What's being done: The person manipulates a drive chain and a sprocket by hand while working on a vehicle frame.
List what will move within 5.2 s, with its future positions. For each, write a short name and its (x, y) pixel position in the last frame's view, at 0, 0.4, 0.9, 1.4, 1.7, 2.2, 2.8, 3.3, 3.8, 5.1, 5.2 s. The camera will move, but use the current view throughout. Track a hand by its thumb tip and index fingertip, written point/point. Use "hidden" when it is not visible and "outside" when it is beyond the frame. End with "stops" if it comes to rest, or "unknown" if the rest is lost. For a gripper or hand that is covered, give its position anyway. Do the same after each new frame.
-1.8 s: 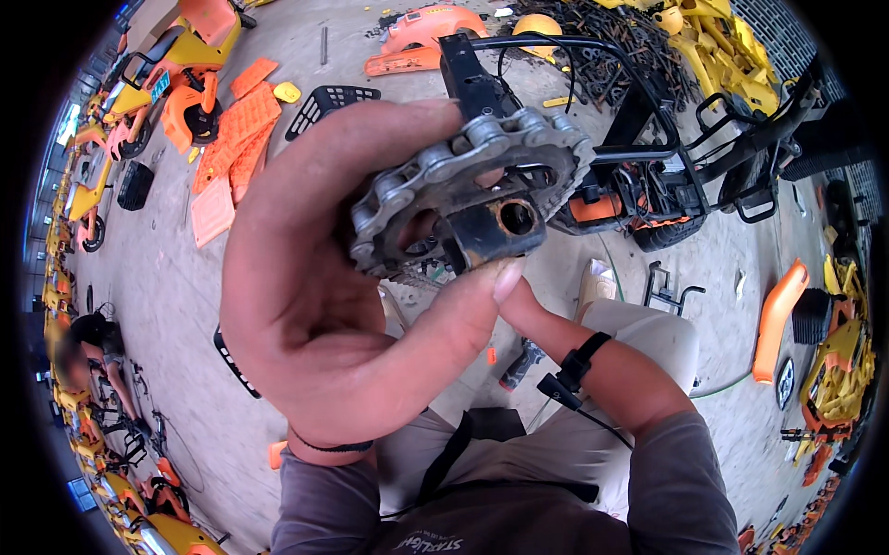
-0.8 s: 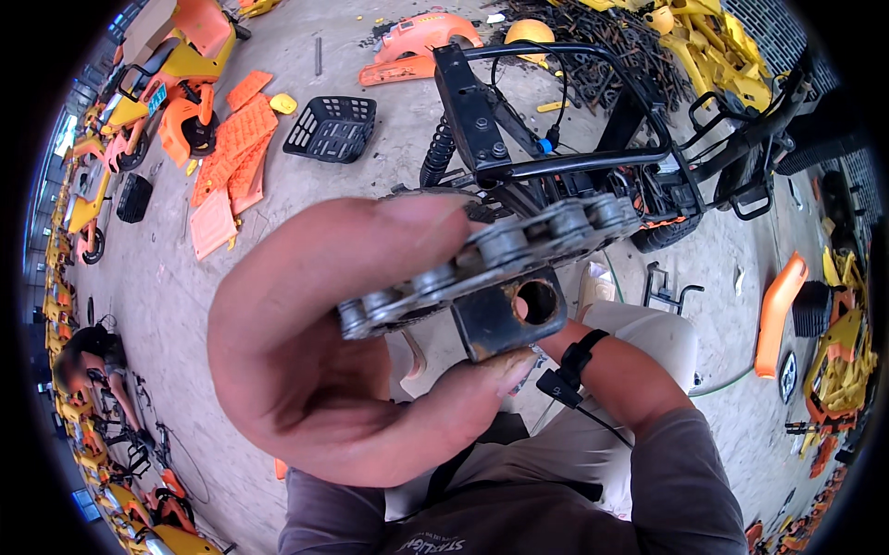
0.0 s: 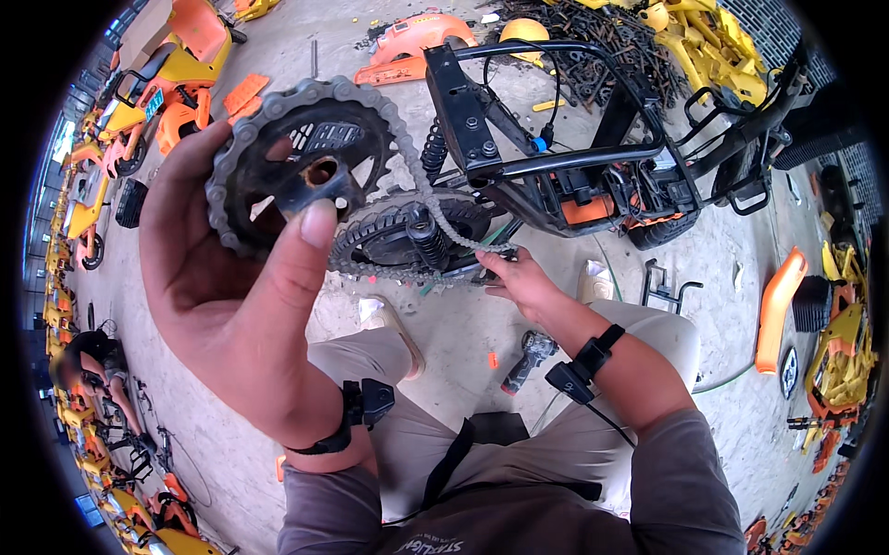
dark metal sprocket: (306, 169) (287, 177) (365, 175) (432, 198) (458, 215) (479, 223) (483, 228) (475, 226) (478, 261) (501, 277) (500, 276)
grey drive chain: (410, 160) (397, 147) (468, 145) (516, 155) (493, 158) (484, 180) (484, 185) (479, 185) (487, 214) (500, 261) (498, 261)
left hand: (323, 210)/(217, 124) (298, 216)/(200, 137) (382, 221)/(247, 118) (449, 253)/(341, 124) (475, 290)/(367, 144) (493, 313)/(404, 164) (498, 332)/(411, 175) (489, 321)/(400, 167) (493, 304)/(441, 187) (498, 310)/(481, 247) (497, 310)/(479, 247)
right hand: (479, 253)/(499, 253) (504, 239)/(513, 247) (483, 264)/(504, 263) (478, 273)/(493, 277) (480, 271)/(493, 270) (477, 274)/(492, 267) (473, 283)/(482, 267) (472, 310)/(491, 271) (533, 256)/(529, 243) (514, 304)/(514, 263) (513, 304)/(513, 262)

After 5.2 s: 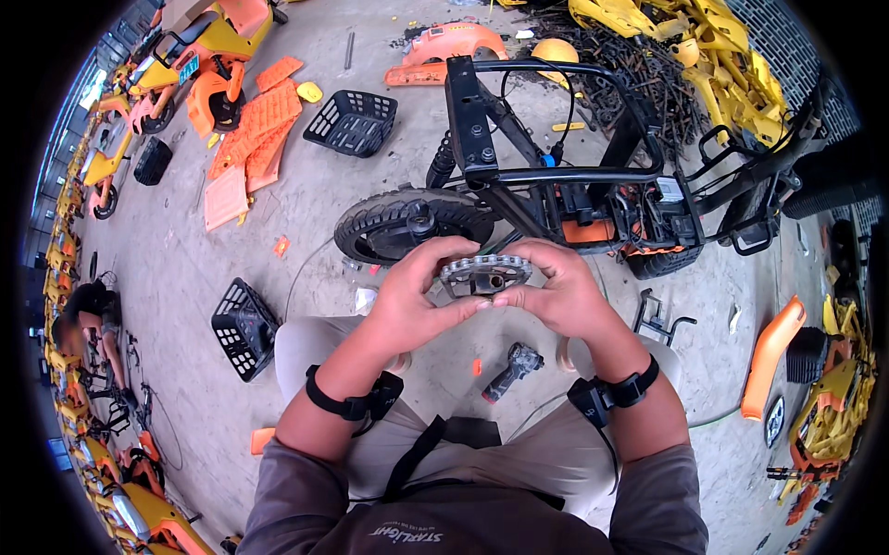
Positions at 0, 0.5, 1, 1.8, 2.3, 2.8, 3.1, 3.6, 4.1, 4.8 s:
dark metal sprocket: (486, 276) (483, 277) (488, 288) (457, 284) (447, 270) (437, 252) (434, 250) (434, 249) (439, 253) (442, 255)
grey drive chain: (486, 261) (484, 262) (489, 272) (487, 255) (492, 243) (484, 226) (478, 226) (476, 223) (483, 228) (481, 229)
left hand: (479, 308)/(470, 246) (481, 305)/(474, 262) (487, 315)/(477, 281) (466, 311)/(451, 277) (458, 299)/(441, 268) (449, 282)/(428, 250) (451, 281)/(427, 248) (450, 280)/(425, 247) (453, 283)/(428, 250) (456, 285)/(435, 248)
right hand: (495, 303)/(501, 265) (496, 303)/(500, 266) (508, 322)/(508, 233) (469, 321)/(485, 316) (467, 296)/(456, 298) (458, 295)/(451, 292) (461, 301)/(455, 299) (467, 305)/(461, 306) (466, 300)/(460, 301) (457, 305)/(451, 305)

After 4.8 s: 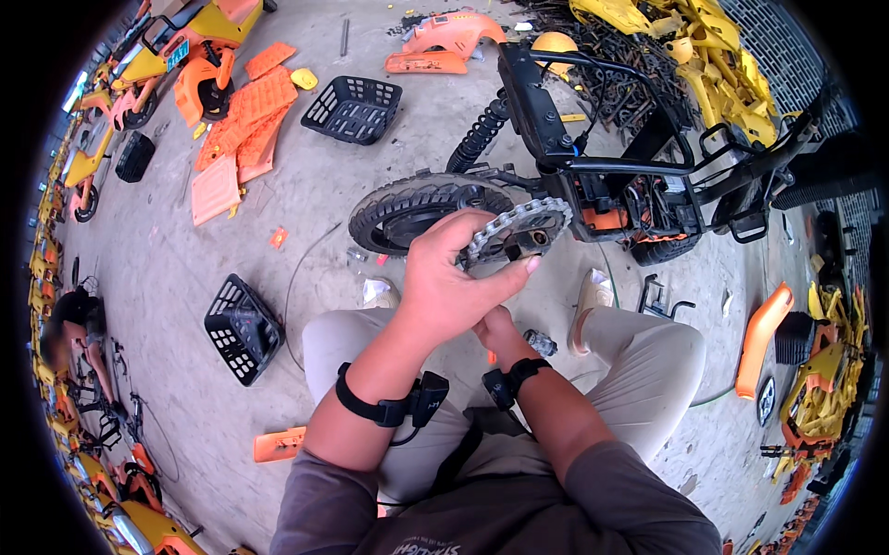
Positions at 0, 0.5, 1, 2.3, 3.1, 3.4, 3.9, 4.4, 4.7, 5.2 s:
dark metal sprocket: (515, 237) (513, 235) (515, 237) (519, 247) (528, 257) stops
grey drive chain: (514, 215) (509, 212) (511, 215) (512, 226) (524, 239) (522, 237) (524, 239) (514, 238) (518, 242) (511, 234)
left hand: (529, 268)/(507, 230) (525, 266)/(501, 228) (527, 267)/(503, 231) (531, 278)/(509, 237) (532, 287)/(516, 253) (533, 283)/(514, 247) (538, 287)/(522, 251) (529, 279)/(511, 250) (533, 284)/(515, 249) (535, 284)/(514, 246)
right hand: (474, 294)/(467, 294) (469, 297)/(463, 296) (473, 290)/(473, 281) (489, 284)/(483, 269) (498, 283)/(484, 280) (501, 296)/(493, 290) (481, 303)/(473, 297) (485, 285)/(477, 292) (501, 281)/(493, 283) (493, 289)/(484, 288)

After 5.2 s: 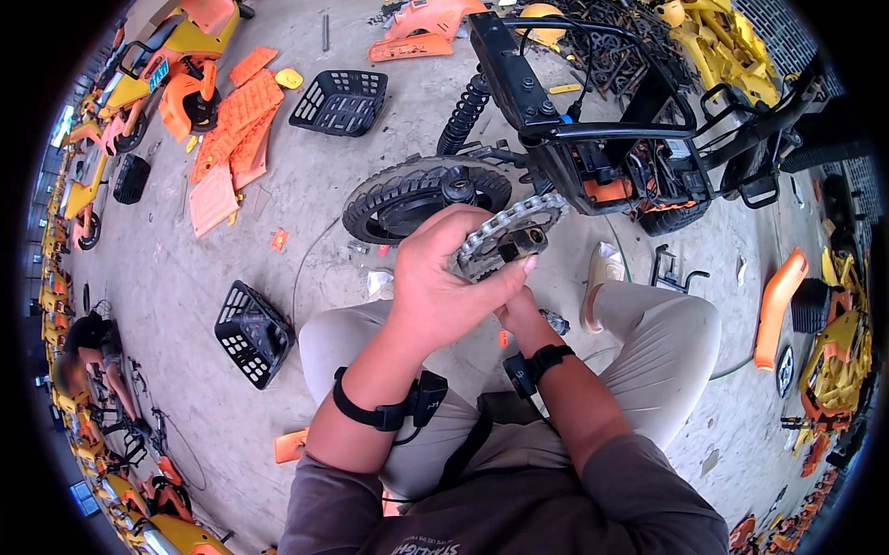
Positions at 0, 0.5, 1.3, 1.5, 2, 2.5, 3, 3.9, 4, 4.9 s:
dark metal sprocket: (511, 237) (505, 228) (500, 226) (499, 225) (494, 226) (495, 224) (493, 223) (494, 223) (496, 224) (501, 228)
grey drive chain: (508, 214) (501, 205) (496, 201) (494, 200) (486, 197) (486, 195) (486, 194) (485, 197) (487, 198) (494, 204)
left hand: (528, 269)/(501, 230) (519, 258)/(491, 223) (516, 256)/(488, 221) (515, 251)/(486, 222) (502, 249)/(478, 223) (504, 248)/(479, 220) (508, 251)/(477, 218) (505, 247)/(479, 223) (507, 248)/(480, 221) (513, 255)/(487, 225)
right hand: (498, 271)/(489, 270) (492, 275)/(484, 276) (495, 277)/(487, 272) (485, 284)/(478, 274) (480, 276)/(481, 266) (480, 275)/(476, 266) (483, 273)/(478, 263) (491, 269)/(485, 256) (495, 268)/(490, 256) (507, 259)/(503, 251)

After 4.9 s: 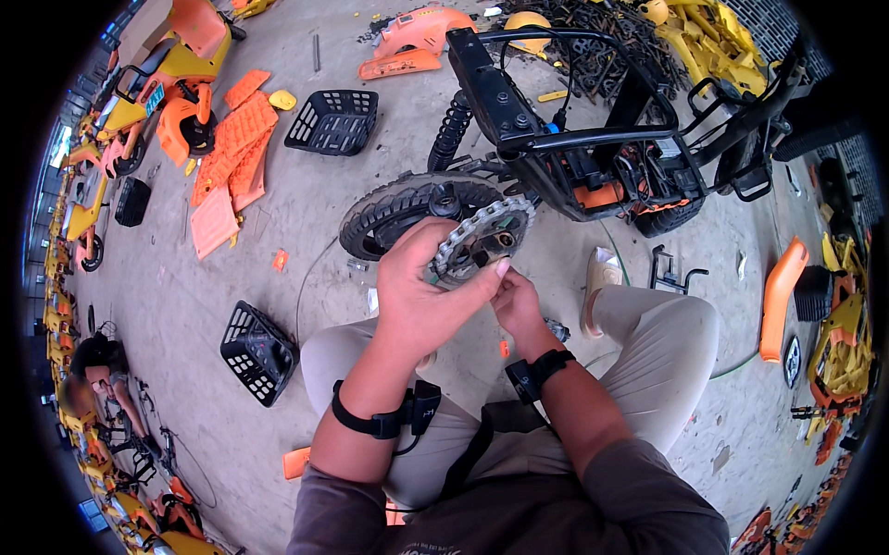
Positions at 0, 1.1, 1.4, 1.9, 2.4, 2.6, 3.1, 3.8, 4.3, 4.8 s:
right hand: (503, 270)/(498, 262) (509, 274)/(506, 263) (515, 272)/(512, 262) (521, 270)/(518, 261) (519, 273)/(517, 263) (520, 271)/(517, 263) (520, 271)/(517, 263) (514, 277)/(513, 265) (510, 277)/(508, 267) (507, 279)/(507, 271)

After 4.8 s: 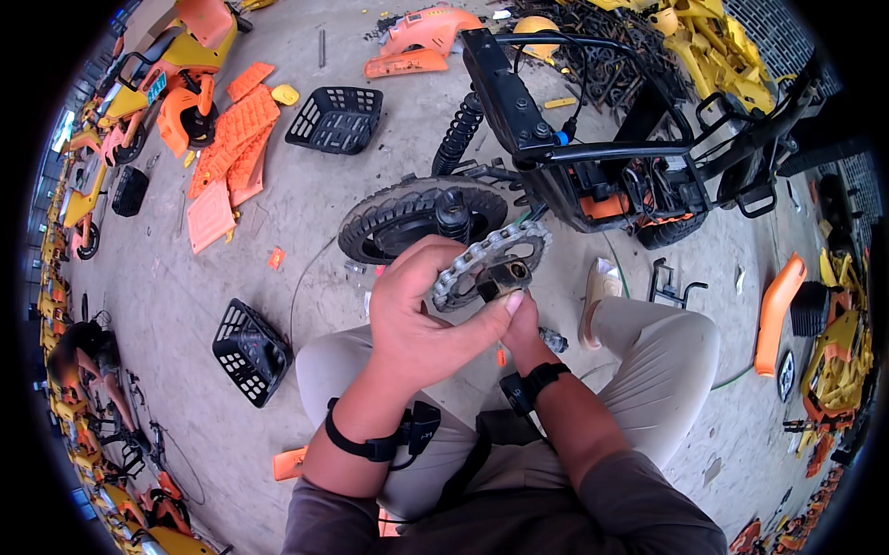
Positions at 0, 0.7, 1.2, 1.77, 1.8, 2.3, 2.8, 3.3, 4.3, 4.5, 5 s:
dark metal sprocket: (490, 268) (489, 267) (485, 271) (475, 248) (471, 246) (452, 228) (457, 230) (455, 231) (455, 235) (442, 224) (426, 220)
grey drive chain: (488, 243) (485, 243) (483, 247) (478, 206) (486, 202) (484, 223) (484, 233) (482, 235) (482, 240) (474, 236) (461, 230)
left hand: (508, 303)/(479, 265) (504, 305)/(476, 268) (505, 307)/(474, 269) (496, 272)/(464, 252) (493, 266)/(460, 248) (473, 245)/(441, 231) (475, 247)/(444, 232) (473, 251)/(438, 234) (474, 255)/(440, 237) (462, 239)/(427, 225) (439, 233)/(411, 212)
right hand: (507, 288)/(507, 279) (507, 287)/(506, 280) (499, 291)/(499, 283) (472, 308)/(476, 303) (471, 310)/(474, 305) (450, 332)/(451, 325) (440, 337)/(442, 330) (441, 336)/(441, 329) (450, 327)/(451, 323) (453, 324)/(455, 321) (454, 322)/(457, 318)

